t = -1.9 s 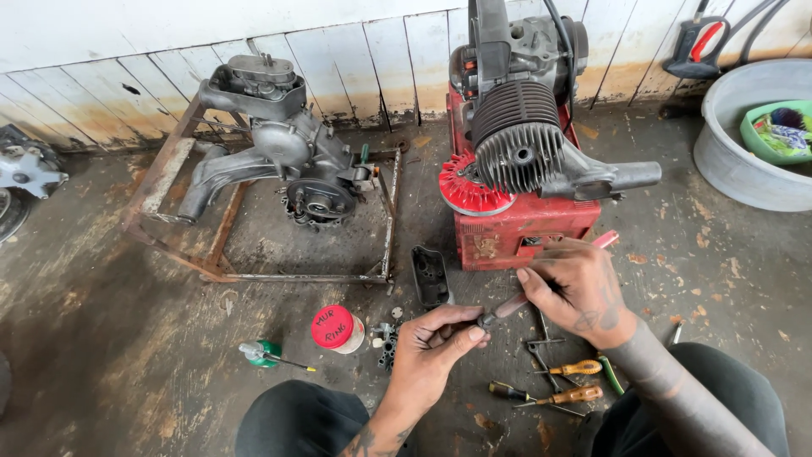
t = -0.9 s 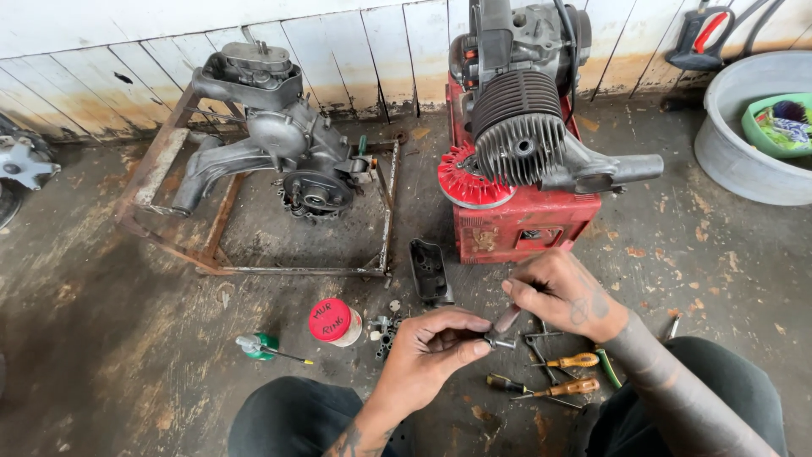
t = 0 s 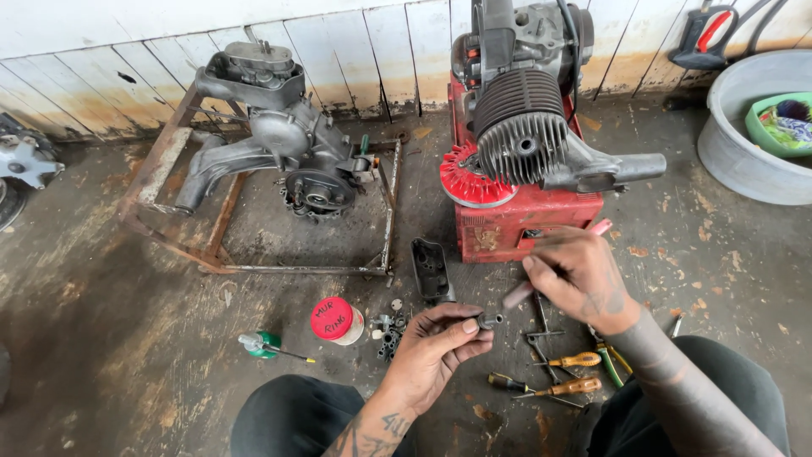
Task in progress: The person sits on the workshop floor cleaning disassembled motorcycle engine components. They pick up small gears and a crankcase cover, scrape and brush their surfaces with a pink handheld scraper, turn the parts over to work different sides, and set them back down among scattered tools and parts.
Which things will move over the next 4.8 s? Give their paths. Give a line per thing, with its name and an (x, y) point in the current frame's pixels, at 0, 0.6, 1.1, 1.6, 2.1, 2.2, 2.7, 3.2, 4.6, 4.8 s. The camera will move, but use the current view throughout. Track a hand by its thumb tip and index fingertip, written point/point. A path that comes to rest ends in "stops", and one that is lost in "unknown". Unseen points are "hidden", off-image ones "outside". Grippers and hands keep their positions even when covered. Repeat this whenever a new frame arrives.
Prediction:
pink toothbrush: (556, 263) (562, 262) (569, 261) (558, 265) (535, 285) (541, 293) (584, 323) (660, 325) hidden outside
small metal carburetor fitting: (487, 320) (483, 317) (464, 304) (283, 293) (363, 315) (376, 316) hidden hidden hidden hidden
left hand: (470, 327)/(477, 312) (467, 323)/(472, 318) (448, 314)/(453, 305) (273, 307)/(285, 279) (363, 323)/(364, 315) (376, 324)/(377, 317) (384, 339)/(378, 334) (413, 329)/(409, 319) (321, 346)/(328, 320) (300, 352)/(304, 326)
right hand: (532, 266)/(545, 283) (525, 264)/(542, 272) (522, 252)/(547, 278) (528, 258)/(538, 269) (502, 286)/(517, 299) (508, 298)/(520, 313) (547, 320)/(560, 331) (609, 315)/(634, 338) unknown

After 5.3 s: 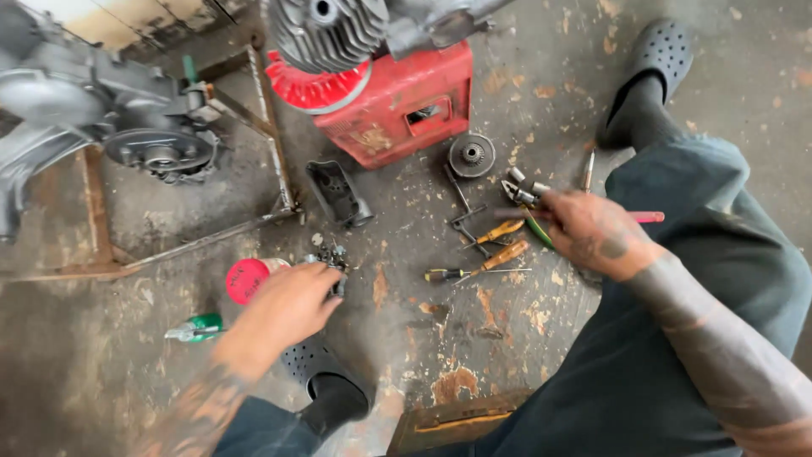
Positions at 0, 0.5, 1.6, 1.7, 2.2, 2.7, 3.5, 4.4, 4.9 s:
pink toothbrush: (596, 216) (555, 247) (548, 255) (538, 256) (483, 223) (479, 215) (490, 179) (448, 216) (435, 246)
gray hollow metal engine cover: (339, 193) (337, 195) (338, 217) (341, 224) (330, 249) (380, 202) (364, 211) (356, 189) (341, 185)
left hand: (333, 303)/(330, 284) (359, 221)/(336, 211) (345, 219)/(313, 211) (344, 231)/(321, 211) (310, 251)/(339, 211) (371, 246)/(358, 151) (343, 225)/(361, 164) (311, 190)/(370, 183) (302, 177)/(368, 167)
right hand: (548, 231)/(546, 210) (525, 264)/(523, 246) (525, 274)/(510, 247) (515, 275)/(499, 254) (474, 236)/(451, 213) (469, 221)/(452, 208) (476, 199)/(460, 177) (442, 233)/(427, 213) (433, 256)/(413, 238)

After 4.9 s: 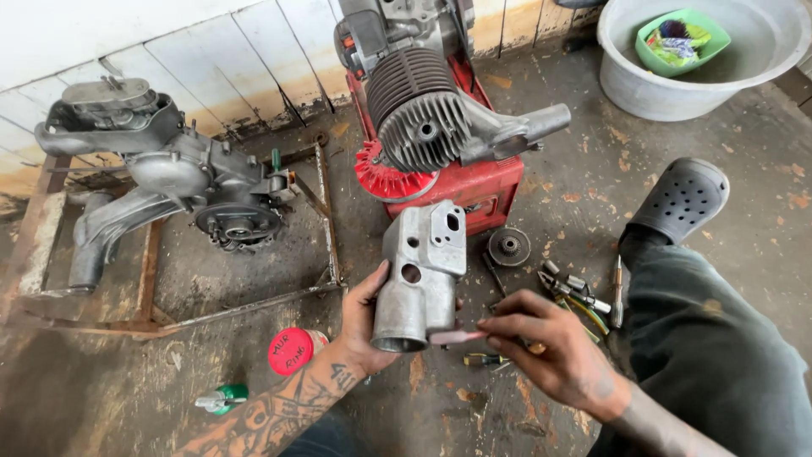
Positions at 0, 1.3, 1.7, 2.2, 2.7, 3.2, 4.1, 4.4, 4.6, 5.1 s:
pink toothbrush: (501, 333) (530, 301) (528, 329) (536, 299) (510, 312) (530, 292) (524, 307) (525, 294) (526, 288) (518, 302)
gray hollow metal engine cover: (420, 274) (403, 265) (415, 270) (401, 267) (416, 270) (433, 282) (426, 284) (418, 290) (418, 299) (409, 304)
left hand: (388, 265)/(437, 260) (411, 264)/(388, 259) (418, 267)/(398, 270) (386, 256)/(409, 258) (389, 264)/(420, 260) (391, 285)/(427, 280) (381, 266)/(474, 265) (386, 262)/(468, 284) (376, 269)/(482, 288) (370, 267)/(477, 296)
right hand: (499, 341)/(481, 324) (523, 313)/(516, 296) (511, 339)/(495, 314) (526, 311)/(513, 290) (509, 323)/(493, 311) (520, 305)/(505, 287) (522, 316)/(507, 299) (520, 308)/(505, 289) (527, 299)/(531, 280) (521, 308)/(528, 296)

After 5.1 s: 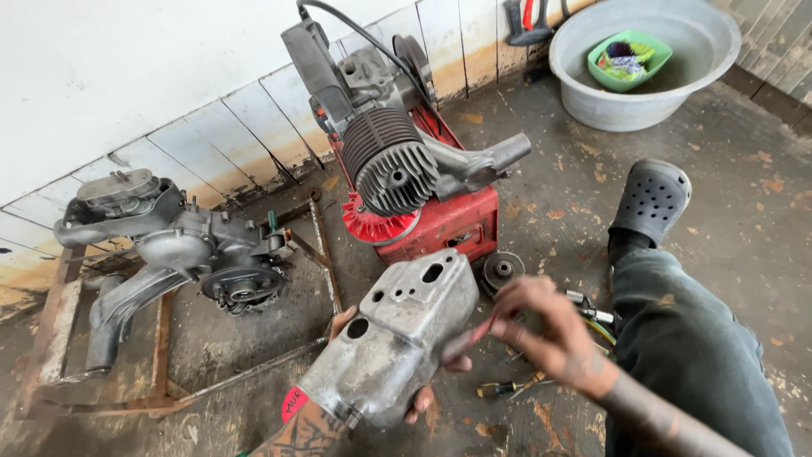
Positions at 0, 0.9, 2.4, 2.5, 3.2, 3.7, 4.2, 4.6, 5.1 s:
pink toothbrush: (495, 320) (499, 289) (466, 363) (443, 371) (455, 342) (446, 366) (450, 318) (456, 294) (462, 301)
gray hollow metal engine cover: (393, 338) (421, 347) hidden (370, 371) (400, 376) (392, 360) stops
left hand: (351, 308)/(457, 320) (403, 345)/(425, 349) unknown
right hand: (499, 325)/(503, 313) (503, 293)/(506, 283) (478, 374)/(477, 361) (451, 380)/(452, 367) (444, 362)/(436, 347) (440, 392)/(421, 371) (447, 340)/(442, 325) (450, 310)/(448, 297) (455, 320)/(454, 304)

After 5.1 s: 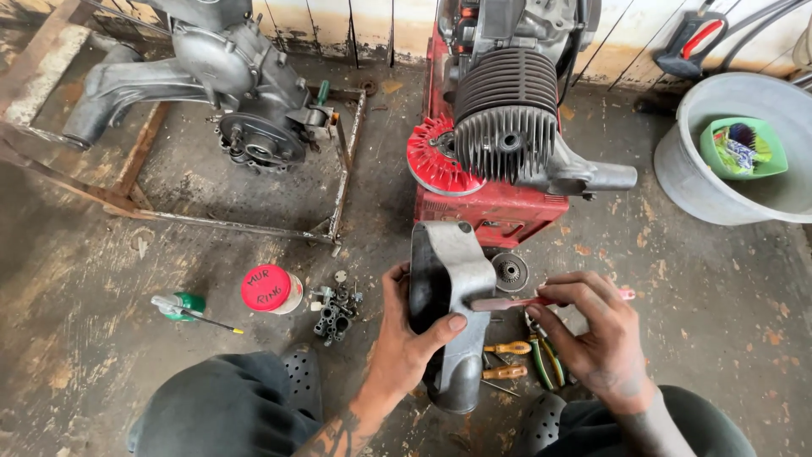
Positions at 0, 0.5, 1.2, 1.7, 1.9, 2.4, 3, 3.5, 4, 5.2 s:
pink toothbrush: (552, 300) (560, 288) (524, 330) (521, 333) (523, 334) (523, 337) (520, 339) (535, 301) (535, 305) (542, 316)
gray hollow metal engine cover: (452, 314) (456, 319) (461, 317) (461, 318) (461, 318) (462, 319) (461, 322) (463, 332) (462, 336) (469, 342)
left hand: (461, 325)/(420, 266) (475, 345)/(428, 273) (483, 359)/(432, 276) (482, 370)/(427, 278) (482, 372)/(428, 276) (481, 374)/(426, 276) (480, 369)/(428, 278) (477, 361)/(439, 286) (471, 358)/(442, 288) (481, 374)/(448, 292)
right hand: (531, 311)/(542, 297) (547, 298)/(557, 285) (501, 360)/(508, 359) (496, 368)/(501, 360) (495, 368)/(505, 361) (495, 372)/(502, 357) (493, 366)/(510, 361) (537, 311)/(532, 302) (538, 316)/(526, 308) (540, 327)/(531, 317)

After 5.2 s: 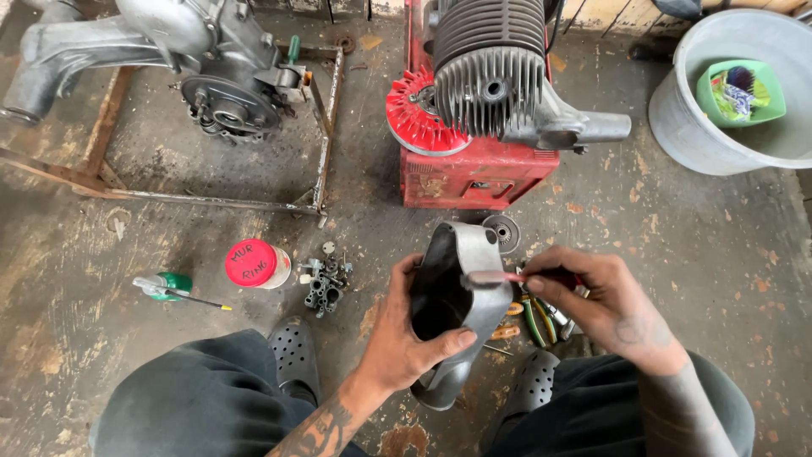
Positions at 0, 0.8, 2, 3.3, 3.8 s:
pink toothbrush: (533, 279) (553, 252) (578, 258) (550, 336) (499, 303)
gray hollow metal engine cover: (457, 311) (477, 307) (467, 293) (471, 296) (448, 260)
left hand: (470, 343)/(434, 259) (487, 366)/(448, 272) (476, 336)/(445, 268) (438, 320)/(483, 312) (460, 341)/(430, 238)
right hand: (531, 291)/(521, 281) (546, 268)/(540, 254) (574, 272)/(566, 263) (521, 267)/(492, 289) (476, 316)/(472, 241)

